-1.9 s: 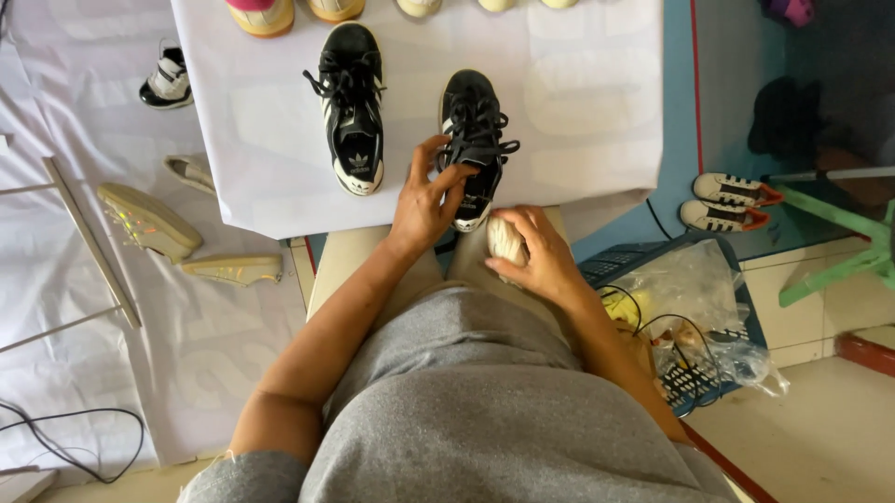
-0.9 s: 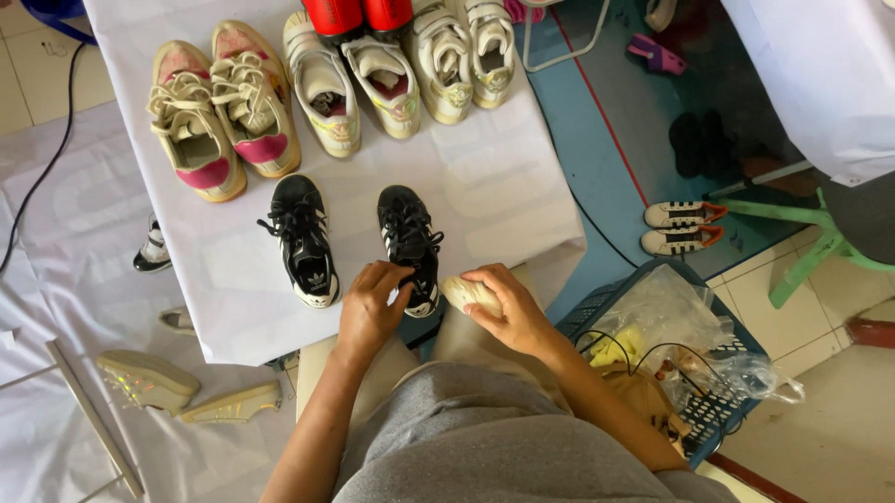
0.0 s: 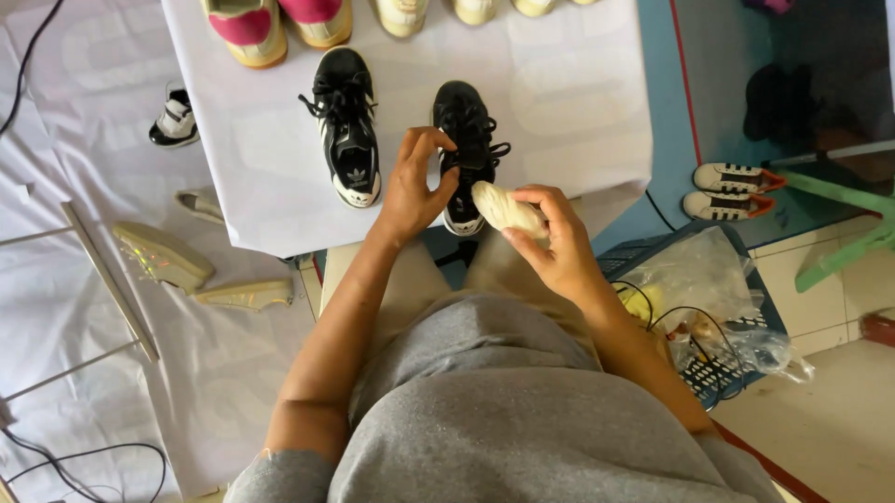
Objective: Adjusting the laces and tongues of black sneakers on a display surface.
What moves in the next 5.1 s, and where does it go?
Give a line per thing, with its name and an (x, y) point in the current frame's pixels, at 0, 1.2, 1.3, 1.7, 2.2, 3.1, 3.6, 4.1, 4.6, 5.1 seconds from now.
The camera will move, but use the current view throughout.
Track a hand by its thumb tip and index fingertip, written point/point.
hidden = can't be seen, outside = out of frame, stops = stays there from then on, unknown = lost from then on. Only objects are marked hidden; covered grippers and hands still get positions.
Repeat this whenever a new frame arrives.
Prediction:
black sneaker with white stripes: (464, 154) (477, 156) (477, 158) (477, 161) (477, 165) (478, 167) stops
cream wad of shoe stuffing: (506, 211) (482, 197) (483, 197) (477, 193) (480, 196) hidden hidden hidden hidden hidden
left hand: (456, 170)/(450, 149) (463, 205)/(465, 193) (462, 205)/(464, 195) (460, 211)/(470, 195) (460, 219)/(473, 195) (474, 205)/(481, 189) (477, 202)/(475, 189) (475, 201)/(484, 194) (473, 209)/(486, 195) (481, 210)/(491, 199)
right hand: (502, 232)/(513, 195) (472, 240)/(488, 211) (471, 252)/(481, 225) (459, 255)/(467, 210) (465, 258)/(468, 211) (466, 252)/(482, 237) (469, 253)/(480, 237) (462, 252)/(473, 235) (465, 252)/(480, 235) (466, 251)/(482, 235)

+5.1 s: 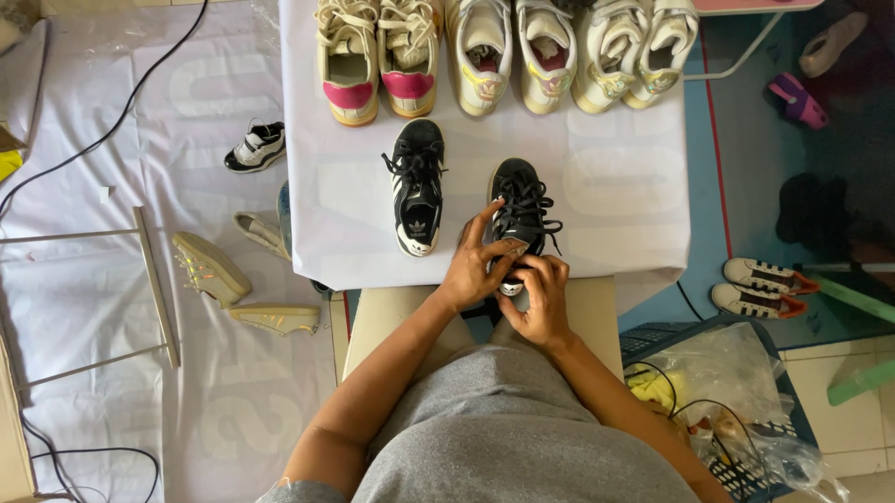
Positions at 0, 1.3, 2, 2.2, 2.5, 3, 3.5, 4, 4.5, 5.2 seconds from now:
black sneaker with white stripes: (520, 221) (525, 198) (519, 203) (517, 203) (515, 203) (514, 205) (512, 207) (507, 207) (506, 195) (510, 186)
black sneaker with white stripes: (418, 187) (418, 187) (418, 187) (418, 187) (418, 187) (418, 187) (418, 187) (418, 187) (458, 190) (462, 183)
left hand: (514, 255)/(525, 246) (497, 239)/(507, 230) (491, 262)/(516, 244) (494, 263)/(518, 247) (495, 266)/(516, 244) (521, 284)/(517, 244) (521, 281)/(515, 246) (441, 224)/(418, 192) (473, 262)/(459, 242) (480, 250)/(483, 227)
right hand: (494, 291)/(511, 279) (498, 274)/(516, 254) (500, 274)/(522, 249) (503, 274)/(524, 242) (504, 273)/(522, 242) (502, 278)/(521, 240) (506, 278)/(525, 249) (498, 278)/(518, 246) (491, 262)/(515, 233) (503, 262)/(548, 225)

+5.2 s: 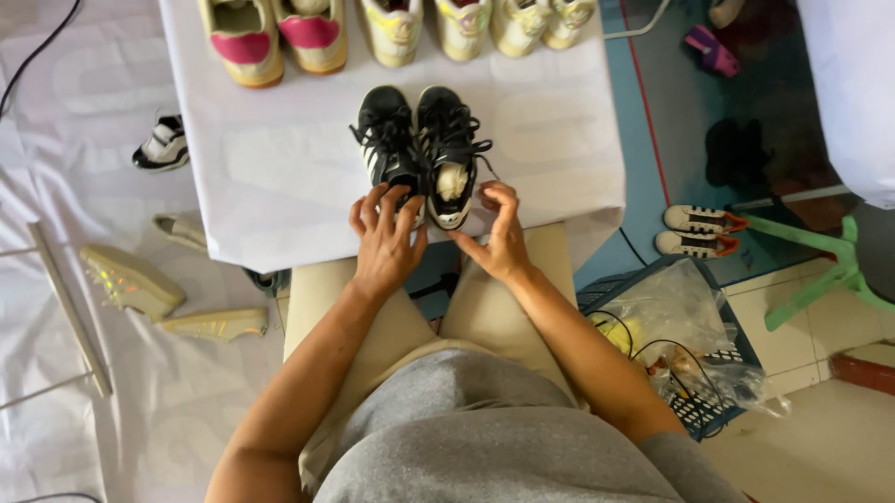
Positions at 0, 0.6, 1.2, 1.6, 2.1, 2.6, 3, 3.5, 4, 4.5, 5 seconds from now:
black sneaker with white stripes: (447, 155) (446, 150) (444, 156) (443, 164) (489, 166) (499, 169) (497, 155) stops
black sneaker with white stripes: (392, 154) (391, 150) (390, 161) (392, 168) (438, 171) (449, 174) (440, 169) (439, 161) stops
left hand: (423, 223)/(421, 198) (427, 215)/(432, 197) (444, 226)/(432, 211) (442, 234)/(429, 221) (488, 243)/(478, 227) (440, 178)/(439, 155) (445, 165)/(444, 135) (426, 163)/(420, 151) (430, 168)/(435, 152) (433, 169)/(426, 146) (437, 162)/(445, 144)
right hand: (448, 232)/(488, 188) (445, 244)/(472, 189) (446, 233)/(465, 187) (446, 239)/(474, 189) (479, 242)/(496, 204) (494, 216)/(510, 188) (426, 162)/(426, 133) (445, 156)/(433, 138) (461, 164)/(456, 157) (450, 162)/(452, 136) (455, 147)/(454, 149)

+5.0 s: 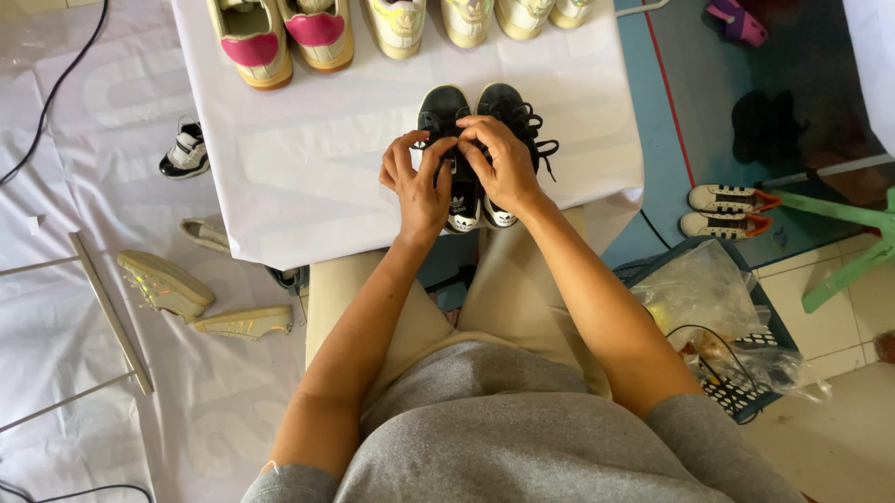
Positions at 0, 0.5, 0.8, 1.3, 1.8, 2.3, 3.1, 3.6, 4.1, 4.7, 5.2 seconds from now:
left hand: (446, 158)/(453, 140) (398, 144)/(402, 143) (341, 140)/(328, 133) (456, 179)/(439, 140) (444, 186)/(447, 143) (448, 179)/(449, 160) (418, 163)/(405, 131) (455, 157)/(451, 153) (420, 153)/(426, 154) (443, 159)/(445, 153) (421, 155)/(442, 156)
right hand: (463, 142)/(462, 144) (459, 156)/(456, 141) (461, 159)/(455, 137) (458, 159)/(467, 156) (474, 138)/(473, 143) (460, 148)/(465, 138) (468, 153)/(463, 139) (466, 157)/(464, 140) (453, 163)/(459, 141) stops

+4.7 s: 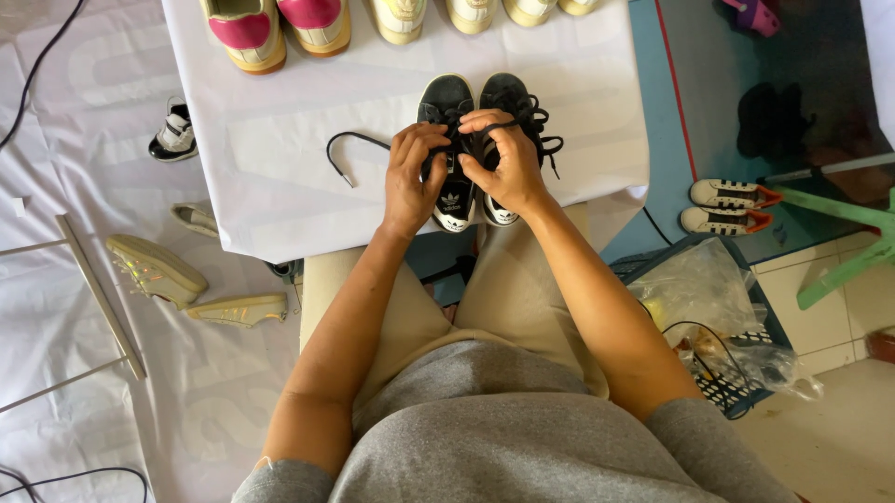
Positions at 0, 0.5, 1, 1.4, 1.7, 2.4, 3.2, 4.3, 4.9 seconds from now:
left hand: (445, 149)/(448, 143) (423, 145)/(444, 146) (455, 160)/(453, 145) (432, 160)/(430, 152) (429, 163)/(420, 141) (430, 165)/(407, 153) (426, 169)/(427, 162) (437, 165)/(389, 126) (450, 149)/(440, 150)
right hand: (461, 155)/(462, 133) (462, 156)/(460, 136) (465, 155)/(465, 118) (466, 160)/(485, 97) (468, 156)/(508, 84) (448, 155)/(447, 147) (467, 139)/(460, 143) (450, 156)/(455, 112) (449, 154)/(449, 131)

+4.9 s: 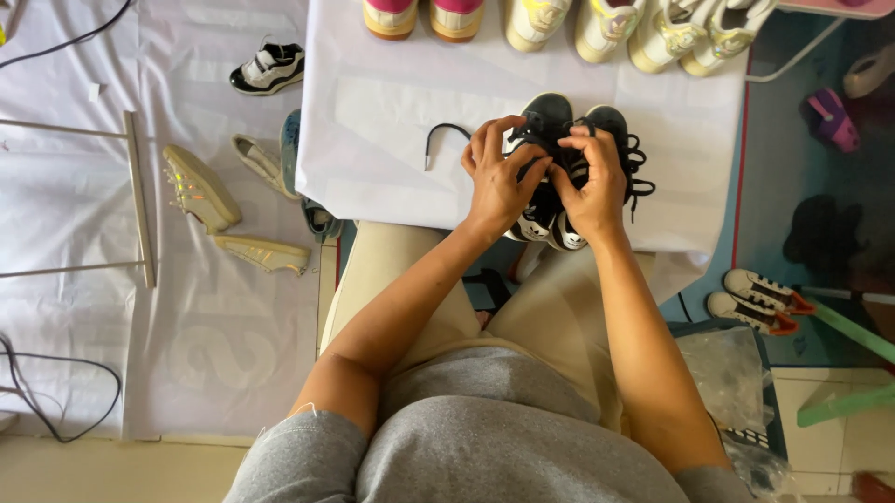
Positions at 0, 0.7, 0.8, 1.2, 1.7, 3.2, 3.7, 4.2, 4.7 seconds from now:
left hand: (551, 160)/(541, 157) (535, 159)/(515, 133) (541, 170)/(522, 132) (531, 172)/(527, 135) (528, 173)/(529, 138) (528, 172)/(531, 140) (532, 171)/(551, 154) (552, 179)/(554, 170) (520, 151)/(527, 146)
right hand: (549, 164)/(560, 143) (550, 162)/(563, 144) (552, 162)/(568, 142) (555, 161)/(566, 142) (561, 156)/(568, 157) (563, 157)/(565, 151) (559, 159)/(559, 154) (572, 152)/(568, 154) (595, 147)/(586, 148)

